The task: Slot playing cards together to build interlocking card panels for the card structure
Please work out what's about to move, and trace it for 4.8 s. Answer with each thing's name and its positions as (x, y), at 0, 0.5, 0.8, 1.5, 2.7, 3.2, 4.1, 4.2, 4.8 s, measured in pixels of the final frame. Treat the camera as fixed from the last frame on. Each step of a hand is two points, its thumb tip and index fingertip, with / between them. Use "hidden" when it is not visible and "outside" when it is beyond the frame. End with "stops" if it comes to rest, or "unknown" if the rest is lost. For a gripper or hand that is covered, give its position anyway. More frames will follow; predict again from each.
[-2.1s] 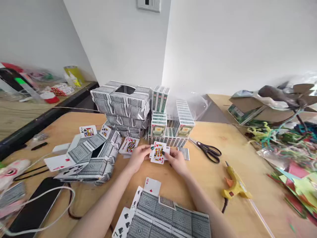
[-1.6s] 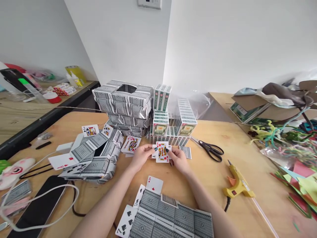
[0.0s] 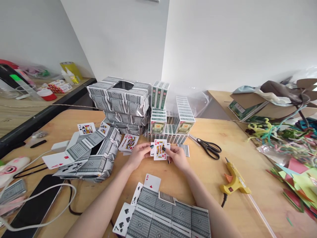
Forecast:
left hand: (153, 148)/(155, 146) (153, 151)/(154, 148) (153, 151)/(154, 147) (159, 152)/(159, 147) (156, 152)/(156, 151) (158, 152)/(153, 153) (156, 152)/(151, 152) (157, 150)/(152, 151) (157, 152)/(156, 152)
right hand: (165, 149)/(166, 155) (166, 148)/(165, 153) (166, 148)/(166, 153) (165, 149)/(168, 158) (164, 151)/(167, 159) (162, 153)/(167, 160) (162, 154)/(166, 162) (163, 153)/(167, 161) (165, 149)/(167, 157)

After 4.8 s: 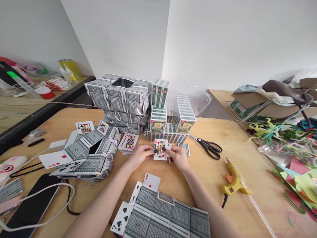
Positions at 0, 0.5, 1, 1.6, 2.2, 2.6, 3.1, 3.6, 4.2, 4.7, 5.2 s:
right hand: (165, 149)/(167, 157) (164, 149)/(166, 156) (166, 148)/(167, 154) (165, 148)/(166, 154) (164, 149)/(165, 153) (163, 150)/(164, 155) (165, 149)/(162, 152) (165, 149)/(161, 151) (165, 149)/(162, 148) (164, 149)/(163, 149) (167, 147)/(167, 152)

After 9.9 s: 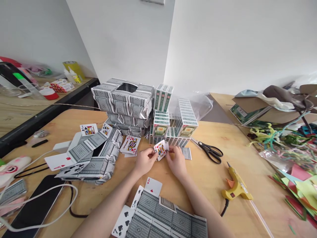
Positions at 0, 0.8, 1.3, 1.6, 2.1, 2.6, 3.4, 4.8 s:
pair of playing cards with king of hearts on top: (160, 150) (161, 152) (160, 156) (160, 156) (158, 159) (156, 157) (161, 152) (161, 153)
left hand: (158, 154)/(158, 157) (157, 153)/(155, 157) (158, 156)/(154, 160) (158, 157)/(156, 160) (164, 157)/(163, 154) (158, 150)/(157, 150) (156, 151)/(157, 144) (156, 150)/(157, 142)
right hand: (169, 153)/(167, 151) (170, 151)/(165, 151) (166, 155)/(167, 158) (166, 156)/(167, 159) (161, 159)/(164, 163) (160, 159)/(162, 164) (166, 153)/(165, 148) (167, 152)/(165, 144)

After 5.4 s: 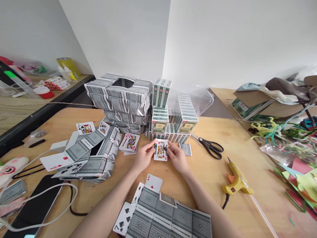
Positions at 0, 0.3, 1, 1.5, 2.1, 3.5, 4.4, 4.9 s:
left hand: (155, 148)/(157, 139) (155, 148)/(156, 139) (155, 149)/(157, 141) (156, 148)/(157, 146) (157, 149)/(157, 148) (156, 148)/(159, 146) (158, 149)/(158, 153) (158, 148)/(159, 152)
right hand: (167, 149)/(165, 141) (166, 149)/(165, 141) (167, 148)/(164, 141) (167, 148)/(164, 144) (167, 150)/(167, 149) (165, 152)/(161, 157) (161, 154)/(154, 158) (161, 153)/(154, 158)

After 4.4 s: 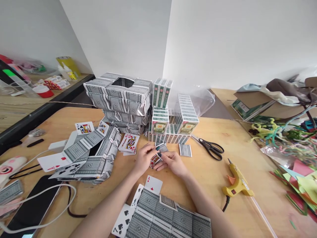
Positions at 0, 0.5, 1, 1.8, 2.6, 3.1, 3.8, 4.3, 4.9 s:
pair of playing cards with king of hearts on top: (158, 155) (159, 155) (159, 155) (158, 156) (158, 153) (160, 144) (162, 145) (163, 146) (164, 149)
left hand: (157, 149)/(157, 153) (157, 149)/(158, 152) (158, 149)/(156, 156) (159, 150)/(155, 157) (158, 150)/(158, 147) (158, 150)/(159, 149) (160, 154)/(158, 158) (156, 157)/(158, 158) (158, 152)/(159, 154)
right hand: (161, 155)/(154, 159) (161, 154)/(154, 159) (160, 155)/(154, 159) (161, 155)/(156, 162) (165, 150)/(163, 154) (165, 150)/(163, 153) (165, 151)/(164, 153) (165, 152)/(165, 156) (164, 151)/(162, 151)

